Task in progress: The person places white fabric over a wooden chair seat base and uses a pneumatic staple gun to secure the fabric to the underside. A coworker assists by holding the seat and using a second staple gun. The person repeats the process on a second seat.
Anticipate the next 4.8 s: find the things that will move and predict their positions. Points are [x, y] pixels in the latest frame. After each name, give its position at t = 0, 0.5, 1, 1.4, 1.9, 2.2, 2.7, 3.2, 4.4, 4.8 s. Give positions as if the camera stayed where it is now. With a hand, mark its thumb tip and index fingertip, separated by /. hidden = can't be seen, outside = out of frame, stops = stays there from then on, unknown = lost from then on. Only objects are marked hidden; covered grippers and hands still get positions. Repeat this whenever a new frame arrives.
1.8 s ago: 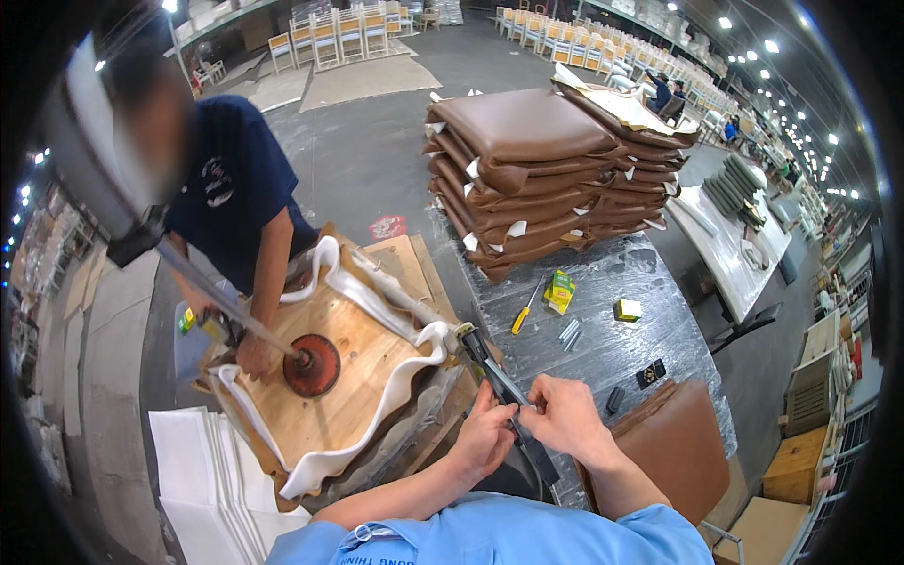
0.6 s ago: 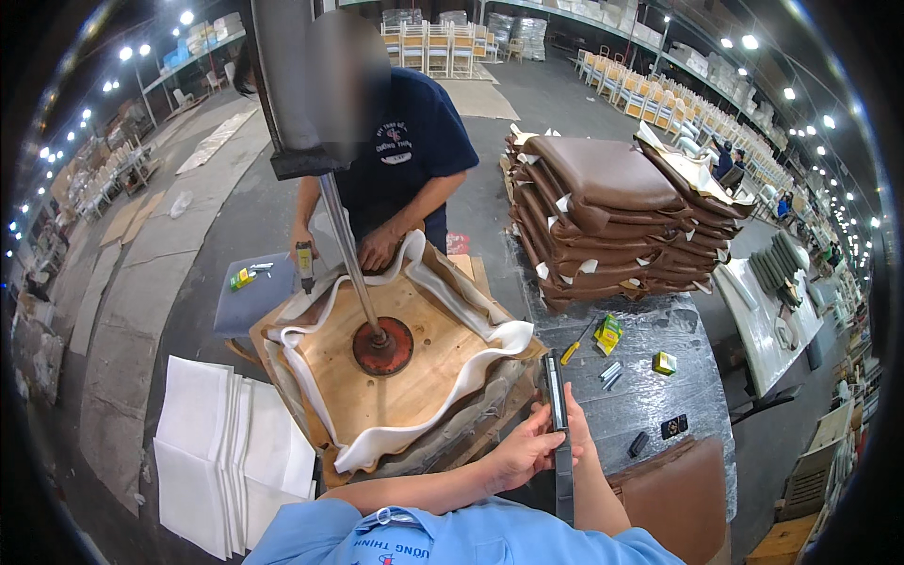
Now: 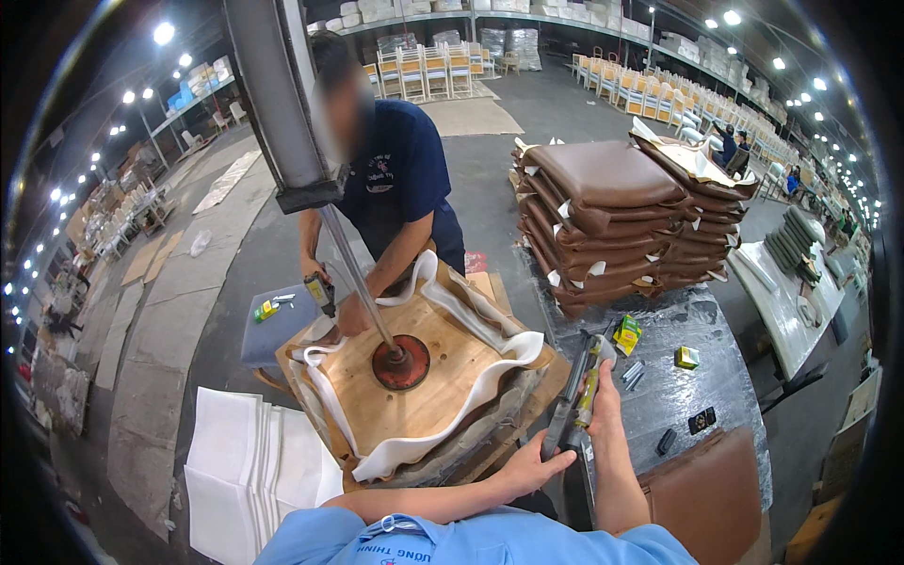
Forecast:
grey pneumatic staple gun: [581, 388] [544, 388] [564, 393] [597, 434] [567, 416] [542, 400] [518, 386] [508, 380] [529, 397] [531, 392]
left hand: [574, 455]/[564, 445] [551, 411]/[542, 406] [557, 413]/[558, 401] [535, 449]/[533, 432] [501, 404]/[488, 393] [494, 399]/[484, 396] [483, 392]/[474, 390] [473, 386]/[462, 386] [492, 410]/[477, 403] [489, 397]/[479, 396]
right hand: [611, 357]/[585, 373] [568, 371]/[545, 393] [578, 387]/[562, 397] [587, 444]/[588, 425] [551, 425]/[553, 407] [526, 411]/[530, 391] [507, 402]/[508, 372] [501, 399]/[506, 374] [515, 411]/[515, 391] [519, 403]/[519, 391]

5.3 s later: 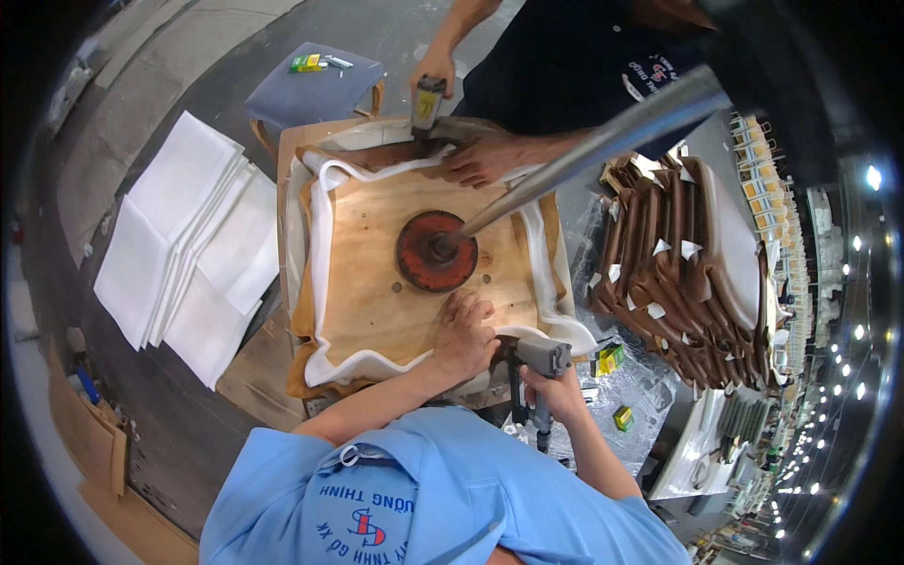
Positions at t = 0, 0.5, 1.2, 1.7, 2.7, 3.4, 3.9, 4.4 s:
grey pneumatic staple gun: [538, 364] [529, 355] [530, 378] [515, 373] [516, 366] [477, 395] [446, 390] [443, 387]
left hand: [497, 347]/[490, 339] [498, 347]/[491, 342] [471, 319]/[467, 321] [409, 383]/[409, 370] [407, 383]/[398, 370] [412, 365]/[402, 365] [415, 360]/[407, 361] [415, 360]/[409, 362]
right hand: [521, 371]/[524, 365] [512, 364]/[517, 356] [507, 383]/[515, 358] [492, 382]/[505, 356] [493, 374]/[509, 354] [449, 405]/[465, 378] [420, 394]/[432, 387] [416, 390]/[436, 371]

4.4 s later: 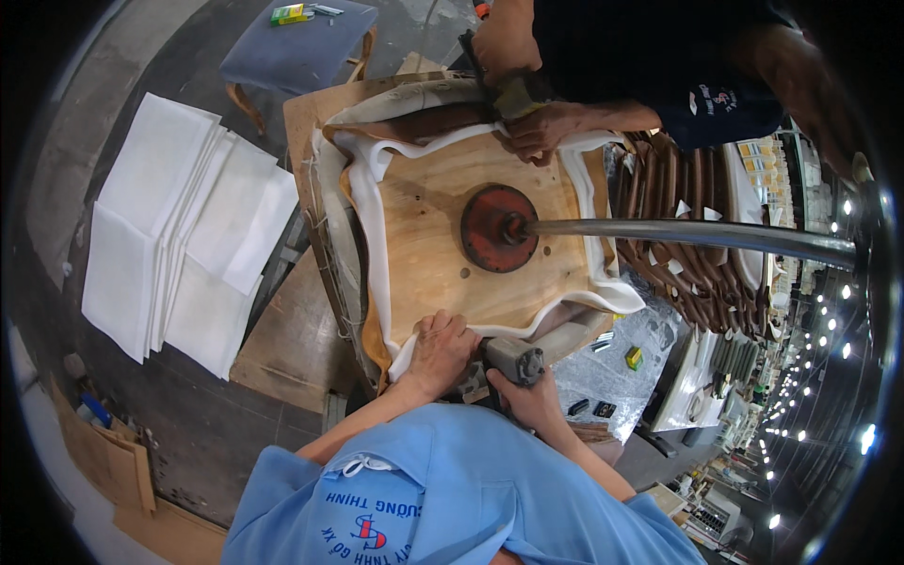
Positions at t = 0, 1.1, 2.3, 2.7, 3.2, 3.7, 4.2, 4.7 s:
grey pneumatic staple gun: [511, 366] [588, 326] [583, 324] [576, 323] [582, 324] [575, 322] [569, 328] [566, 325]
left hand: [476, 340]/[469, 342] [539, 313]/[529, 303] [541, 319]/[532, 312] [541, 314]/[533, 313] [536, 323]/[526, 316] [538, 323]/[525, 315] [530, 325]/[524, 322] [530, 322]/[522, 319]
right hand: [488, 373]/[500, 349] [571, 331]/[571, 323] [569, 334]/[569, 323] [562, 335]/[565, 327] [566, 334]/[566, 325] [559, 334]/[562, 324] [554, 342]/[556, 326] [551, 340]/[554, 321]

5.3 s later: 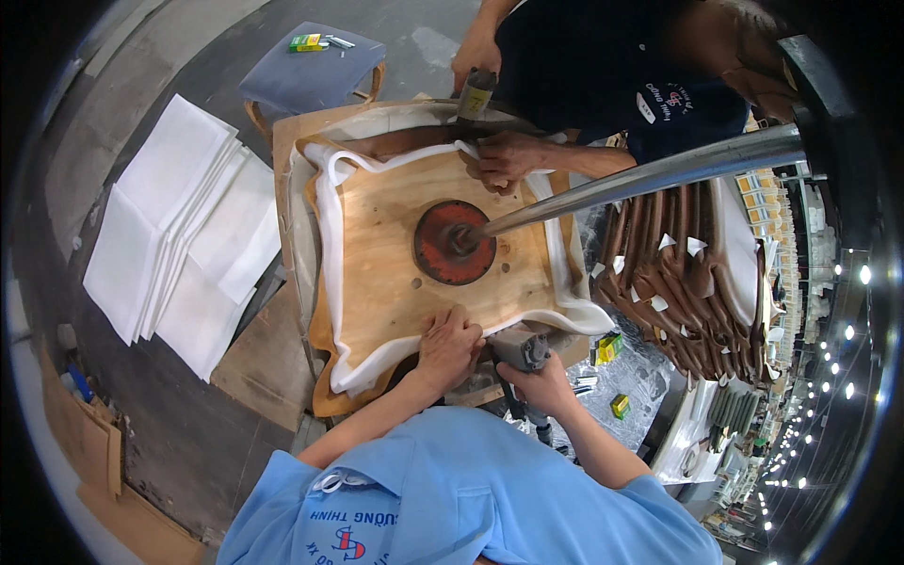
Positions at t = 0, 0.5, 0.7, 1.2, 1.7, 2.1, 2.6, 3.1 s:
left hand: [481, 343]/[472, 341] [463, 362]/[461, 343] [470, 359]/[466, 340] [480, 351]/[470, 343] [480, 348]/[473, 348] [476, 349]/[471, 346] stops

